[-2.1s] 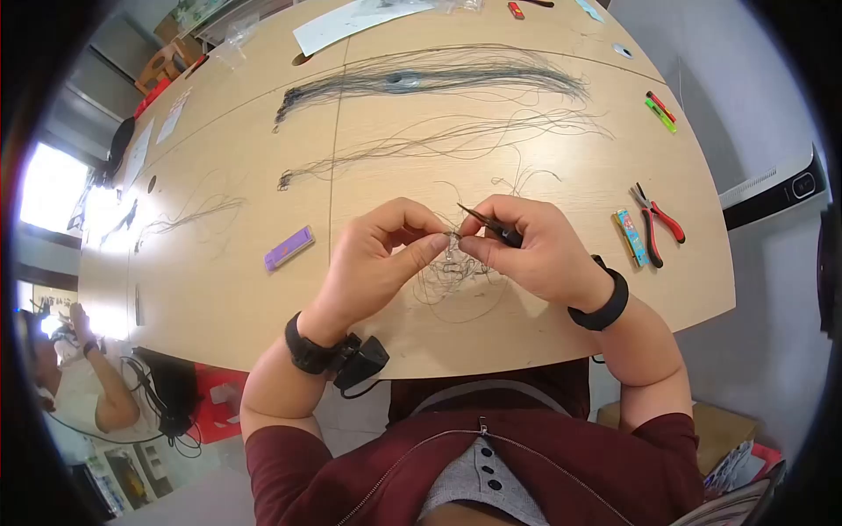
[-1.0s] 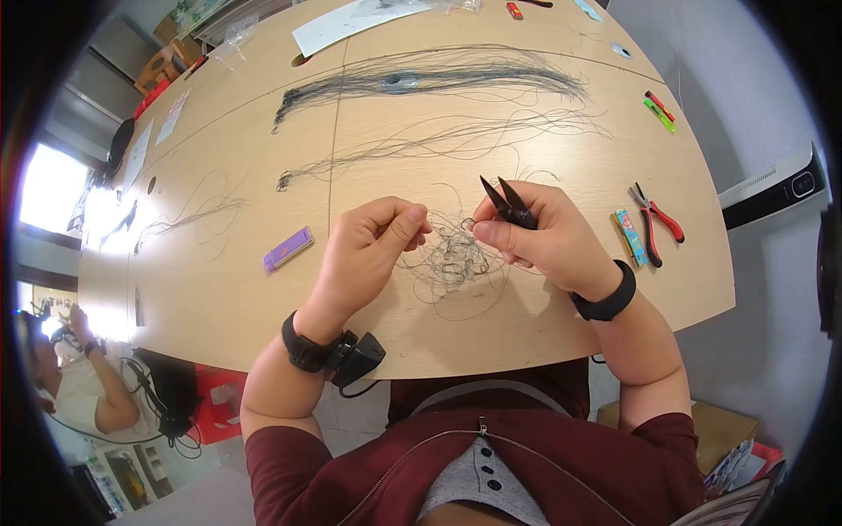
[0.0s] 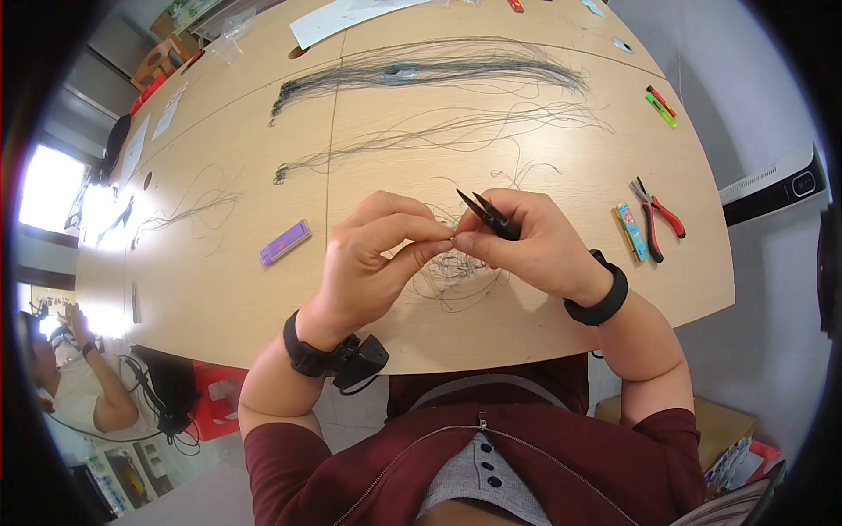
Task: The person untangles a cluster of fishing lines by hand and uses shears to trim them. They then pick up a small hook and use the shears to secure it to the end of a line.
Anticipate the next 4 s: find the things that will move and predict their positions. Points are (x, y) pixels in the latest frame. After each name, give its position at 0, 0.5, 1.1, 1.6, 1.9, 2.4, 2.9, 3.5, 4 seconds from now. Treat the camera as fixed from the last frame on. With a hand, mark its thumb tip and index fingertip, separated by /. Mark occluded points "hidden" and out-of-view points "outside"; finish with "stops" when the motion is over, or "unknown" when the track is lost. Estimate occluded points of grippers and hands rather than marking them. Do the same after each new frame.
black thread shears: (495, 218) (513, 196) (584, 133) (652, 140) (639, 126) (510, 199) (509, 189) (500, 196) (516, 186)
tangled cluster of fishing lines: (454, 264) (455, 251) (466, 242) (466, 242) (466, 242) (483, 235) (471, 228) (461, 227) (467, 231)
single fishing line with small hook: hidden (436, 219) (414, 121) (453, 128) (440, 135) hidden hidden hidden hidden
left hand: (439, 245)/(444, 236) (424, 234)/(422, 216) (294, 145)/(296, 141) (277, 163)/(275, 164) (273, 166)/(269, 161) (455, 279)/(461, 235) (442, 244)/(438, 224) (457, 246)/(449, 231) (438, 242)/(435, 235)
right hand: (462, 243)/(464, 239) (486, 213)/(491, 203) (587, 124)/(545, 106) (666, 115)/(655, 101) (631, 102)/(614, 89) (503, 226)/(499, 205) (485, 223)/(481, 202) (473, 203)/(466, 193) (484, 204)/(479, 192)

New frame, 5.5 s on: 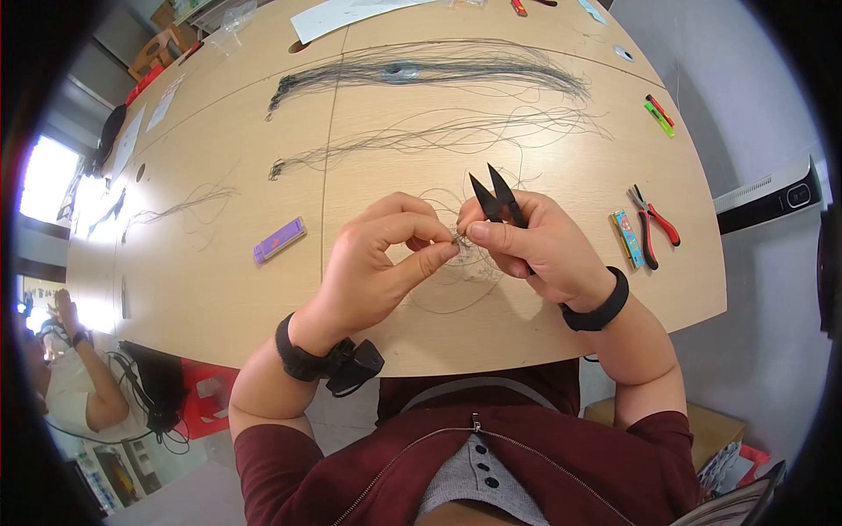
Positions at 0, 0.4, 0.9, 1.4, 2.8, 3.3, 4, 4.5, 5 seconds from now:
black thread shears: (501, 208) (501, 207) (552, 173) (651, 142) (497, 229) (506, 225) (513, 202) (506, 209) (508, 211)
single fishing line with small hook: (459, 238) (460, 225) (428, 152) (453, 133) hidden hidden hidden hidden hidden
left hand: (452, 255)/(447, 245) (447, 249)/(438, 224) (336, 154)/(338, 147) (269, 148)/(270, 150) (441, 280)/(445, 262) (435, 267)/(439, 255) (451, 251)/(450, 236) (442, 244)/(450, 229) (432, 237)/(431, 228)
right hand: (474, 225)/(468, 226) (471, 217)/(464, 227) (545, 164)/(513, 163) (663, 116)/(642, 87) (499, 245)/(492, 232) (500, 244)/(501, 230) (484, 212)/(498, 203) (475, 223)/(489, 215) (469, 243)/(480, 227)

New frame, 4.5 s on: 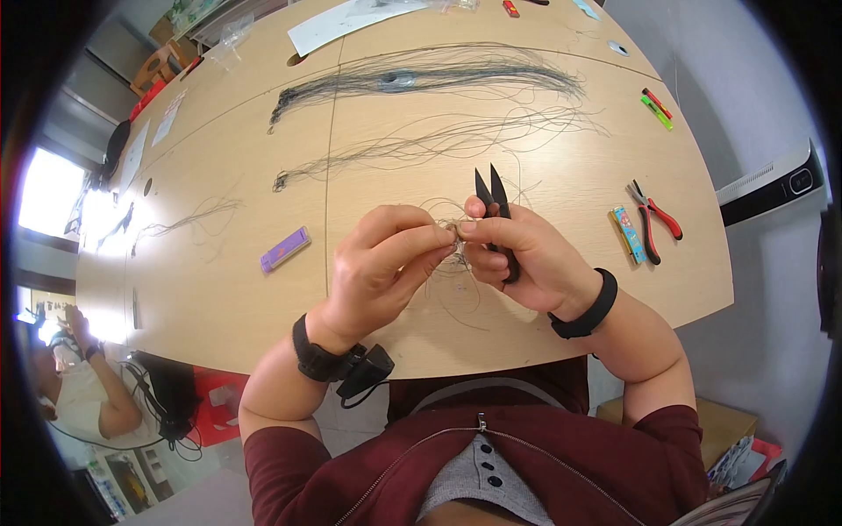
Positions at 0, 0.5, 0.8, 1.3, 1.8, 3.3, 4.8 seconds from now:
black thread shears: (497, 210) (500, 212) (513, 198) (500, 208) (506, 205) (470, 232) (453, 246)
single fishing line with small hook: hidden hidden (417, 219) (443, 235) (444, 235) (424, 224) (431, 240)
left hand: (438, 248)/(443, 233) (426, 241)/(425, 233) (399, 220)/(400, 212) (429, 236)/(429, 231) (427, 236)/(426, 231) (410, 228)/(387, 191) (421, 247)/(426, 230)
right hand: (467, 226)/(481, 217) (462, 246)/(474, 229) (470, 230)/(487, 215) (456, 238)/(472, 223) (460, 233)/(479, 220) (459, 251)/(451, 227) (472, 249)/(451, 259)

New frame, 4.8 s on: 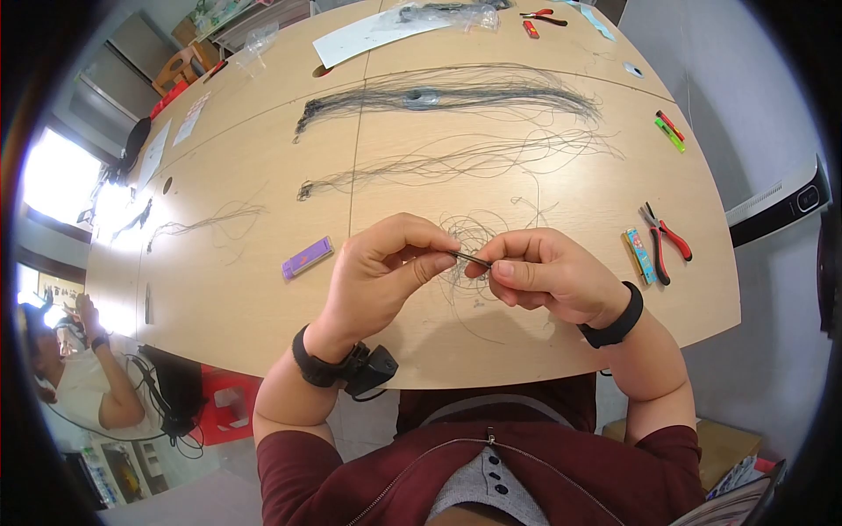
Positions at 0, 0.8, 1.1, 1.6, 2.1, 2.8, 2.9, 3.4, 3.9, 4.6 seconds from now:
black thread shears: (478, 262) (475, 266) (475, 265) (474, 265) (474, 263) (496, 251) (507, 227) (574, 196) (662, 158) (568, 181)
tangled cluster of fishing lines: (470, 263) (469, 261) (469, 260) (469, 260) (469, 259) (470, 263) (473, 257) (497, 239) stops
single fishing line with small hook: (457, 255) (456, 261) (457, 260) (457, 259) (458, 258) (457, 249) (457, 250) (435, 169) (474, 157) hidden
right hand: (495, 265)/(474, 274) (493, 277)/(475, 281) (489, 276)/(478, 279) (488, 276)/(475, 278) (485, 276)/(475, 278) (485, 269)/(486, 246) (500, 242)/(495, 223) (596, 170)/(549, 168) (674, 142)/(659, 137) (553, 190)/(548, 187)

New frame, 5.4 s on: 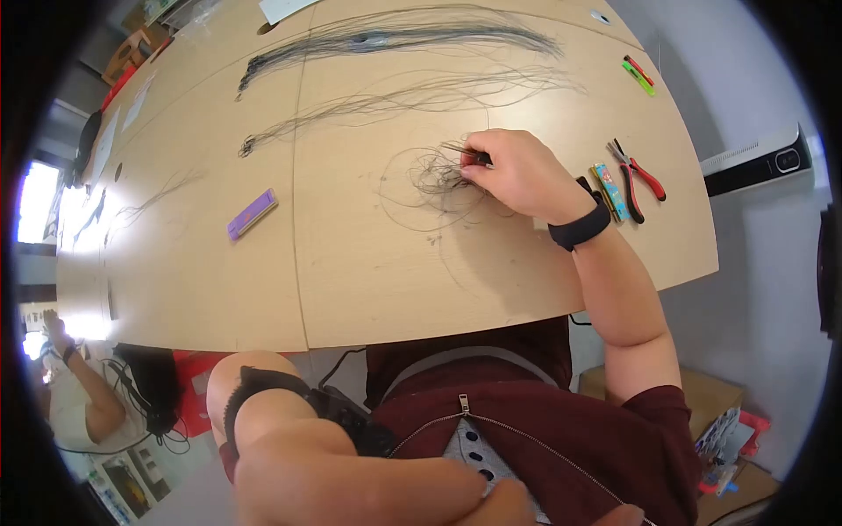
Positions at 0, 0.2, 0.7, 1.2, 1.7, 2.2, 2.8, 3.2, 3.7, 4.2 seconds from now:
black thread shears: (474, 155) (504, 117) (498, 127) (497, 132) (510, 137) (502, 142) (471, 154) (469, 160) stops
tangled cluster of fishing lines: (441, 178) (448, 168) (448, 163) (447, 170) (434, 174) (445, 185) (432, 183) (429, 186) (429, 190) (431, 193)
single fishing line with small hook: hidden hidden hidden hidden (414, 131) (451, 171) (421, 148) (419, 150) (416, 158) (425, 156)
left hand: outside/(620, 522) (475, 238)/(473, 179) (443, 173)/(446, 149) (432, 163)/(438, 150) (393, 135)/(400, 127) (438, 179)/(443, 167) (403, 146)/(407, 136) (404, 156)/(393, 144) (417, 167)/(395, 121) (417, 168)/(430, 138)
right hand: (469, 171)/(471, 165) (477, 147)/(478, 148) (474, 132)/(468, 150) (470, 138)/(465, 156) (484, 150)/(490, 158) (462, 171)/(460, 167) (462, 171)/(441, 151) (460, 179)/(439, 155) (449, 184)/(438, 165) (459, 175)/(441, 173)

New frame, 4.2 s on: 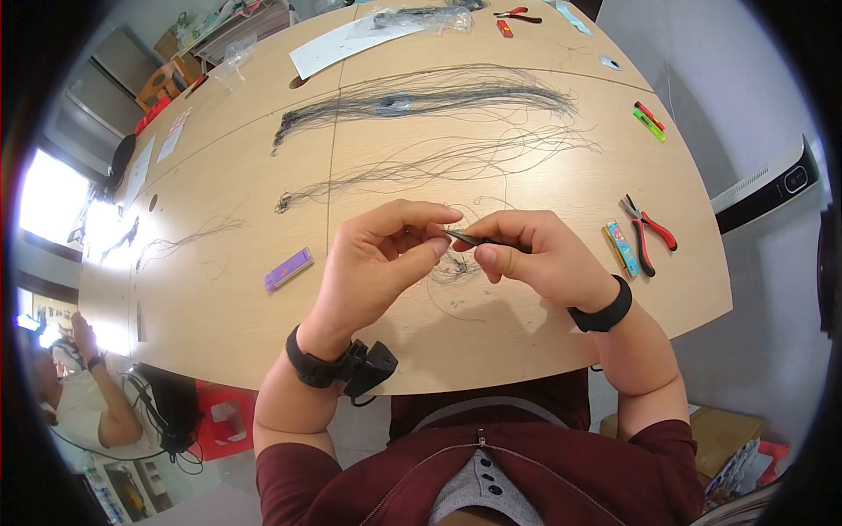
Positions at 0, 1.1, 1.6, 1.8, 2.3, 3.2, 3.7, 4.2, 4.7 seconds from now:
black thread shears: (484, 241) (468, 247) (480, 254) (485, 234) (510, 216) (642, 154) (614, 148) (484, 248) (504, 211)
tangled cluster of fishing lines: (454, 263) (456, 261) (456, 261) (459, 262) (465, 256) (461, 260) (461, 260) (465, 264) (477, 241)
single fishing line with small hook: (447, 237) (448, 241) (447, 247) (457, 240) (467, 246) (442, 153) (430, 161) hidden hidden
left hand: (441, 247)/(451, 220) (440, 243)/(441, 234) (446, 249)/(449, 241) (448, 245)/(448, 231) (455, 258)/(455, 242) (273, 173)/(270, 174) (286, 175)/(277, 171) (455, 275)/(454, 244) (460, 263)/(450, 248)
right hand: (477, 254)/(461, 250) (480, 257)/(466, 265) (470, 265)/(465, 263) (479, 252)/(467, 241) (480, 227)/(473, 226) (657, 127)/(636, 108) (600, 128)/(581, 120) (477, 270)/(481, 247) (485, 228)/(482, 236)

